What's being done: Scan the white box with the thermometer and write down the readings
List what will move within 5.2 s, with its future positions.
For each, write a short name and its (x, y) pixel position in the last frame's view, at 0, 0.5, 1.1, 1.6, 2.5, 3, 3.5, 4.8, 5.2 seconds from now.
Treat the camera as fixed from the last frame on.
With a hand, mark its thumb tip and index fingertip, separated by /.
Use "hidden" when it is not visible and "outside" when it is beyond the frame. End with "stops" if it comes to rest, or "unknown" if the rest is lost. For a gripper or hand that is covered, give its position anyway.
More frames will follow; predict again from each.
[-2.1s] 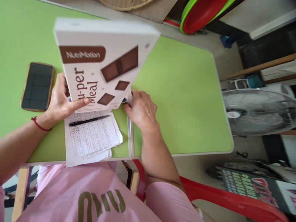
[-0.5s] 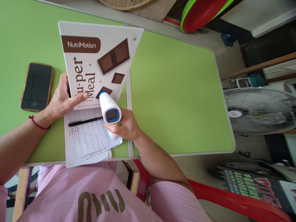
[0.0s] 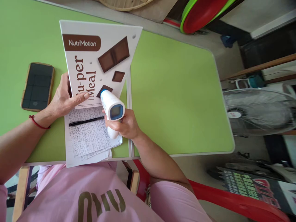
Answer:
white NutriMotion box: (99, 62) (99, 61) (99, 61) (99, 61) (99, 62) (99, 61) (99, 61) (98, 60) (96, 44)
white and blue infrared thermometer: (112, 109) (112, 108) (112, 108) (110, 110) (112, 109) (112, 109) (111, 109) (113, 105) (114, 95)
left hand: (89, 98)/(79, 75) (89, 98)/(79, 75) (90, 97)/(79, 75) (90, 98)/(79, 75) (90, 98)/(79, 75) (91, 98)/(80, 76) (91, 99)/(78, 75) (91, 95)/(78, 73) (87, 88)/(69, 59)
right hand: (106, 122)/(109, 122) (104, 123)/(109, 122) (104, 123)/(109, 123) (103, 123)/(108, 122) (105, 122)/(109, 123) (104, 123)/(109, 122) (104, 122)/(110, 120) (108, 119)/(112, 116) (108, 109)/(111, 108)

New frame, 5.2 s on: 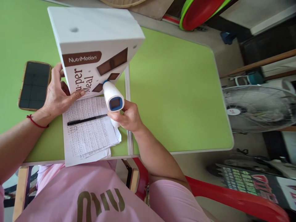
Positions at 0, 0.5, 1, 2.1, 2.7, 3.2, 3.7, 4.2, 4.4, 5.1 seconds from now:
white and blue infrared thermometer: (113, 100) (121, 94) (157, 75) (130, 91) (131, 93) stops
black pen: (87, 120) (87, 120) (87, 120) (87, 120) (87, 120) (88, 117) (88, 114) (115, 106) (133, 105) (134, 109)
left hand: (86, 93)/(68, 64) (85, 94)/(67, 60) (82, 94)/(64, 59) (79, 92)/(71, 66) (79, 92)/(70, 70) (79, 93)/(71, 70) (80, 93)/(71, 70) (80, 94)/(71, 70) (82, 97)/(70, 70) (87, 98)/(72, 68)
right hand: (108, 113)/(111, 112) (112, 107)/(114, 107) (141, 86)/(131, 80) (125, 98)/(130, 85) (110, 110)/(108, 102) (107, 117)/(108, 117) (105, 116)/(104, 114) (111, 112)/(111, 113) (110, 108)/(110, 107) (111, 108)/(112, 108)

